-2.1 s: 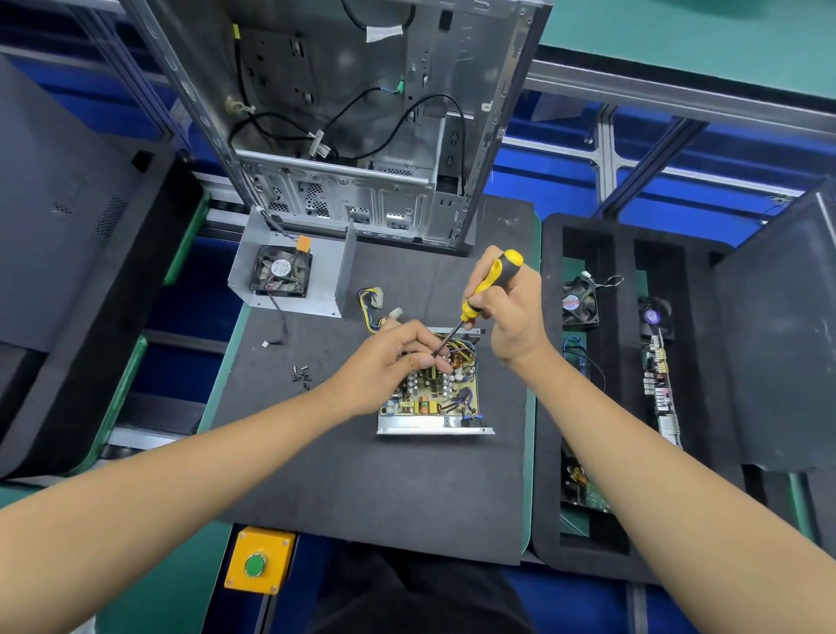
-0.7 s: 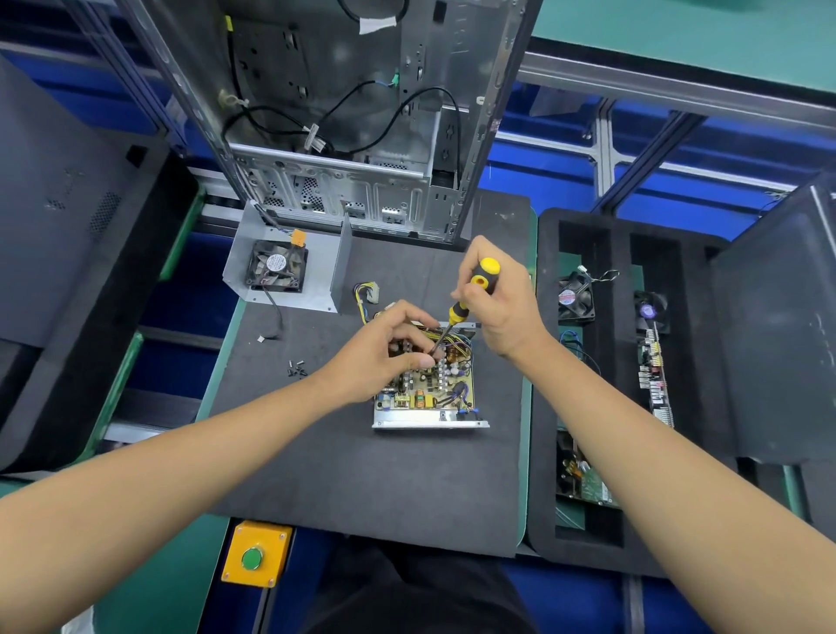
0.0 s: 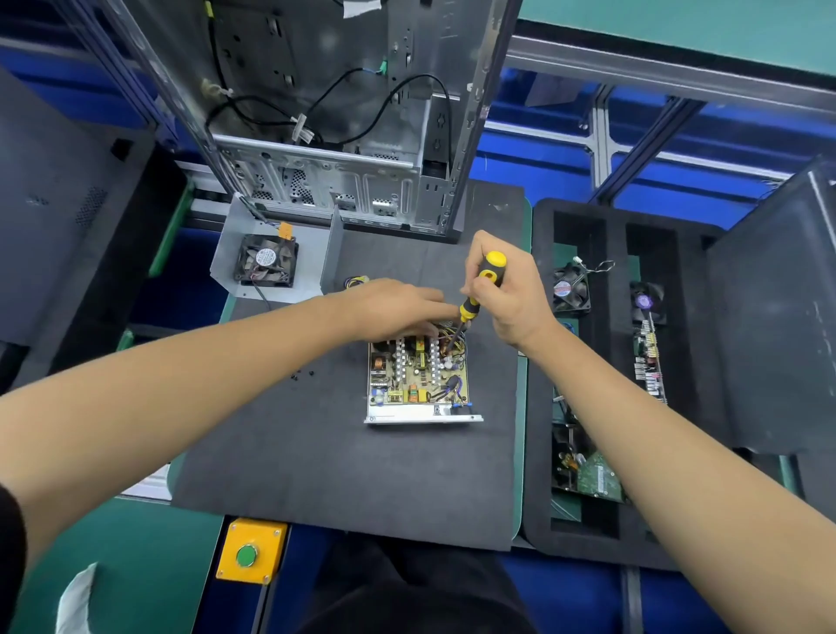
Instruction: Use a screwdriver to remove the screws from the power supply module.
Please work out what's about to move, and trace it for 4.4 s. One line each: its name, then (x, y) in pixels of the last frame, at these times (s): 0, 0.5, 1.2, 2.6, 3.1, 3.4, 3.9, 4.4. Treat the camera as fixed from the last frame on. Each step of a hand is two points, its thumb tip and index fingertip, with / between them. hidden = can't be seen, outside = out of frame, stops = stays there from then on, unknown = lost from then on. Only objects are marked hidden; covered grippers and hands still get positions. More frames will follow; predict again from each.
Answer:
yellow and black screwdriver: (478, 293) (481, 295) (479, 297) (503, 299) (513, 292) (514, 290) (506, 286) (506, 288)
open power supply module with wires: (421, 375) (434, 371) (444, 366) (438, 372) (447, 364) stops
left hand: (438, 328)/(457, 319) (440, 318)/(447, 308) (343, 327)/(374, 317) (407, 348)/(399, 345) (453, 232)/(448, 187) (445, 264)/(476, 224) (463, 275)/(465, 278) (456, 259)/(471, 264)
right hand: (465, 282)/(472, 280) (467, 282)/(473, 283) (466, 282)/(473, 286) (498, 281)/(500, 283) (507, 276)/(511, 277) (507, 273)/(510, 278) (497, 270)/(500, 274) (499, 274)/(502, 277)

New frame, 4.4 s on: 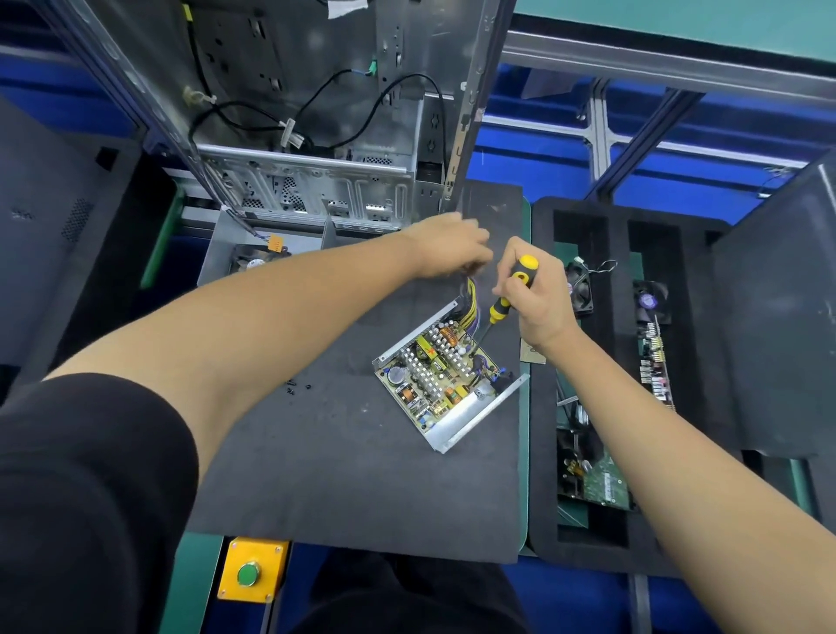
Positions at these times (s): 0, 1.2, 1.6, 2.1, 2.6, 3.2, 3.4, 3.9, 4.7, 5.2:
yellow and black screwdriver: (507, 297) (503, 304) (513, 307) (514, 313) (512, 317) (508, 314) (507, 315) (495, 324) (472, 337) (472, 342)
open power supply module with wires: (445, 374) (437, 385) (437, 389) (440, 392) (440, 388) (439, 391) (436, 395) (412, 402) stops
left hand: (454, 265)/(470, 269) (420, 308)/(406, 325) (416, 297)/(430, 287) (393, 391)/(446, 370) (373, 485)/(440, 421) (404, 431)/(412, 428) (443, 380)/(446, 351) (405, 395)/(412, 348) (449, 367)/(457, 339) (444, 351)/(452, 339)
right hand: (498, 283)/(502, 286) (496, 289)/(499, 293) (508, 294)/(509, 297) (509, 299)/(510, 302) (506, 302)/(507, 305) (500, 298)/(502, 303) (502, 298)/(503, 302) (492, 307)/(491, 311) (470, 325)/(477, 325) (471, 327)/(476, 330)

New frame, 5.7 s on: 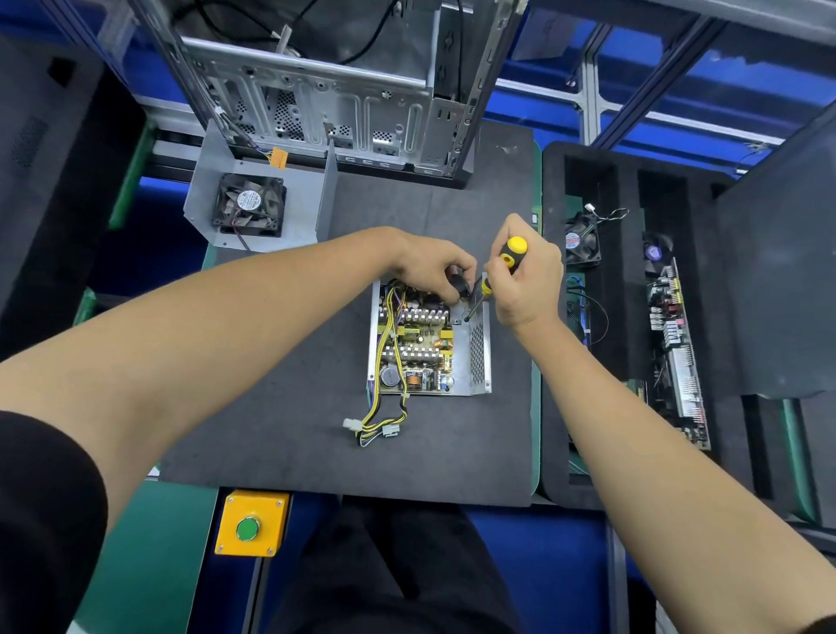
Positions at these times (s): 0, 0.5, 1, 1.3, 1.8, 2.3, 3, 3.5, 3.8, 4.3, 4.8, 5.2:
yellow and black screwdriver: (498, 275) (497, 273) (496, 273) (493, 275) (495, 274) (493, 276) (489, 277) (487, 278) (486, 279) (486, 279) (484, 280) (475, 283)
left hand: (457, 302)/(464, 292) (460, 295)/(456, 295) (452, 294)/(458, 295) (457, 299)/(458, 296) (458, 307)/(457, 303) (454, 306)/(453, 305) (457, 310)/(451, 306) (456, 308)/(452, 303) (453, 308)/(450, 305) (457, 308)/(448, 303) (457, 310)/(446, 300) (459, 310)/(454, 300)
right hand: (498, 261)/(502, 261) (496, 261)/(501, 260) (499, 261)/(502, 260) (497, 259)/(501, 261) (498, 261)/(503, 263) (495, 262)/(499, 263) (492, 265)/(495, 265) (489, 265)/(493, 266) (488, 266)/(492, 267) (485, 268)/(491, 268) (483, 270)/(488, 269) (472, 273)/(479, 270)

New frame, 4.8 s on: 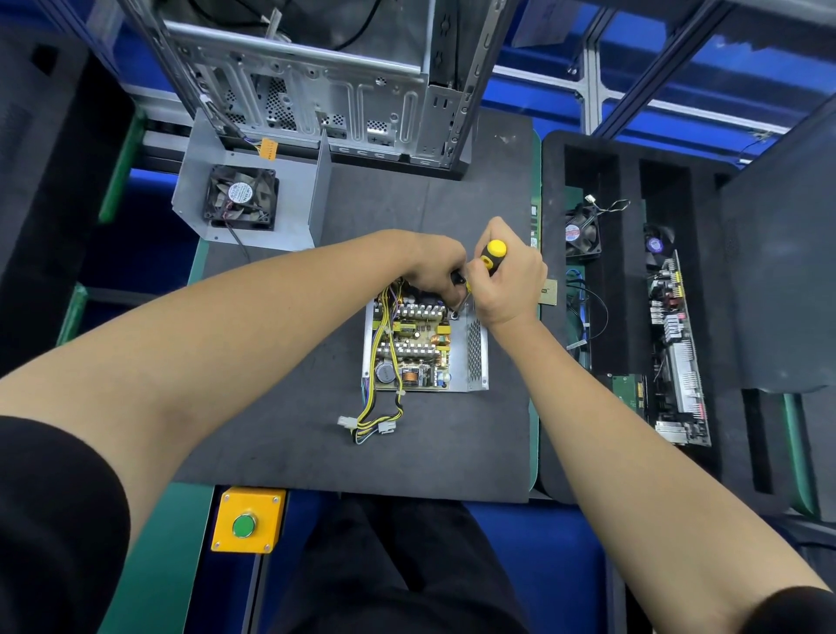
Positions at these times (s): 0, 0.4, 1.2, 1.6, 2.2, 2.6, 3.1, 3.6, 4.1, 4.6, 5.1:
left hand: (454, 304)/(443, 295) (456, 304)/(451, 294) (459, 305)/(456, 293) (451, 308)/(451, 296) (452, 311)/(457, 296) (453, 304)/(446, 292) (454, 303)/(449, 291) (452, 306)/(455, 294) (454, 303)/(462, 277) (471, 304)/(444, 293) (472, 308)/(457, 284)
right hand: (479, 264)/(485, 263) (468, 267)/(476, 264) (469, 272)/(473, 268) (471, 272)/(477, 267) (471, 271)/(476, 267) (473, 273)/(480, 269) (471, 273)/(479, 268) (462, 265)/(476, 266) (458, 264)/(473, 270) (463, 280)/(485, 267) (471, 279)/(476, 260)

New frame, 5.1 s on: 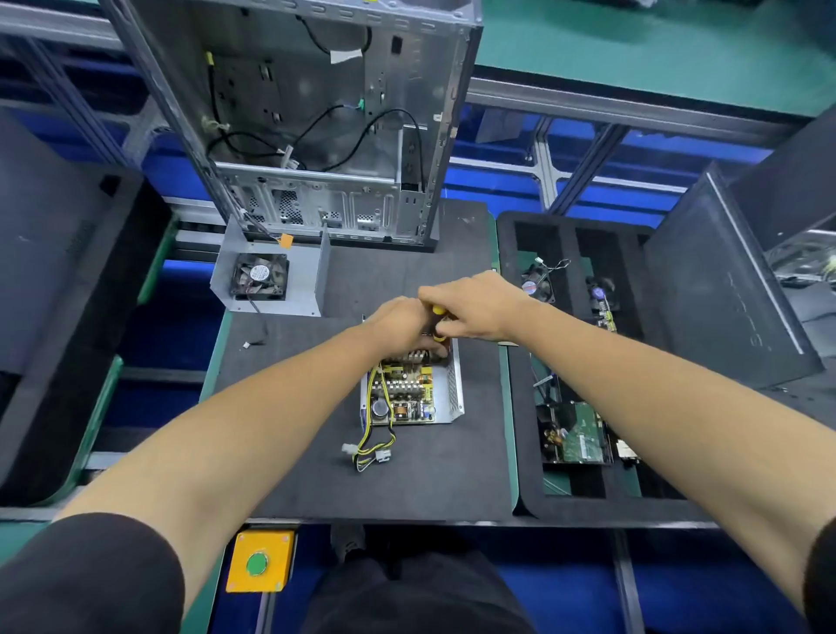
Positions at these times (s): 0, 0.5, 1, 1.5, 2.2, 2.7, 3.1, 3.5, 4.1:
yellow and black screwdriver: (436, 322) (444, 315) (453, 289) (464, 266) (461, 262) (457, 265) (463, 258) (462, 249) (462, 247)
left hand: (447, 350)/(434, 332) (446, 346)/(435, 331) (438, 344)/(438, 314) (435, 337)/(434, 318) (431, 322)/(427, 313) (424, 318)/(425, 312) (419, 310)/(419, 306) (417, 298)/(419, 295) (417, 294)/(421, 290)
right hand: (441, 325)/(443, 310) (447, 305)/(447, 295) (460, 273)/(456, 271) (476, 254)/(469, 250) (474, 248)/(469, 245) (469, 251)/(463, 247) (476, 246)/(469, 239) (477, 235)/(472, 227) (476, 230)/(469, 226)

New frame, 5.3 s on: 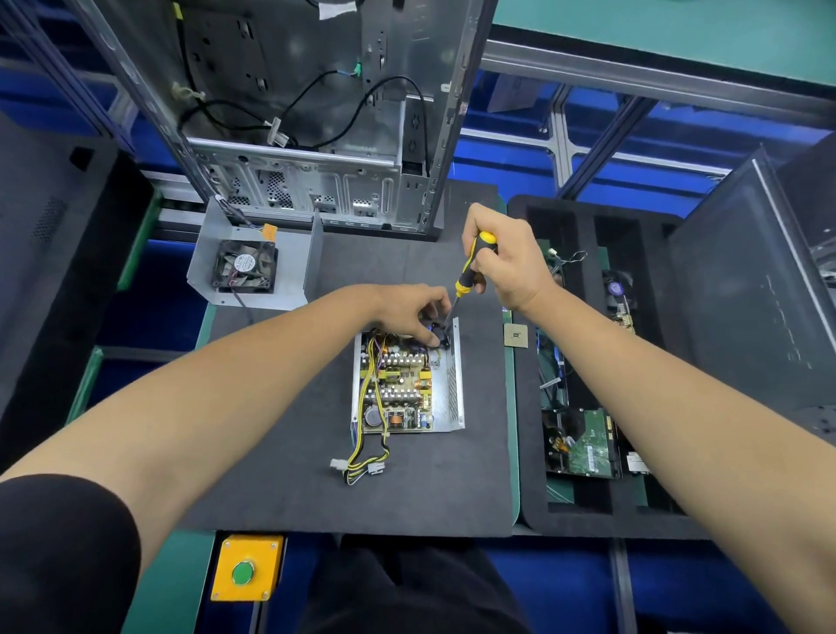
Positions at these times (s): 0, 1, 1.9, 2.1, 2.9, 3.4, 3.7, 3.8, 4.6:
yellow and black screwdriver: (470, 273) (460, 298) (457, 302) (459, 304) (455, 305) (450, 315) stops
left hand: (435, 345)/(444, 317) (436, 346)/(433, 335) (433, 342)/(430, 329) (433, 338)/(437, 333) (435, 351)/(431, 344) (435, 353)/(432, 347) (438, 353)/(435, 345) (437, 354)/(431, 342) (437, 352)/(428, 341)
right hand: (480, 260)/(468, 252) (468, 285)/(458, 278) (467, 289)/(459, 284) (468, 289)/(459, 284) (461, 292)/(456, 288) (455, 302)/(449, 297) (452, 304)/(449, 299) stops

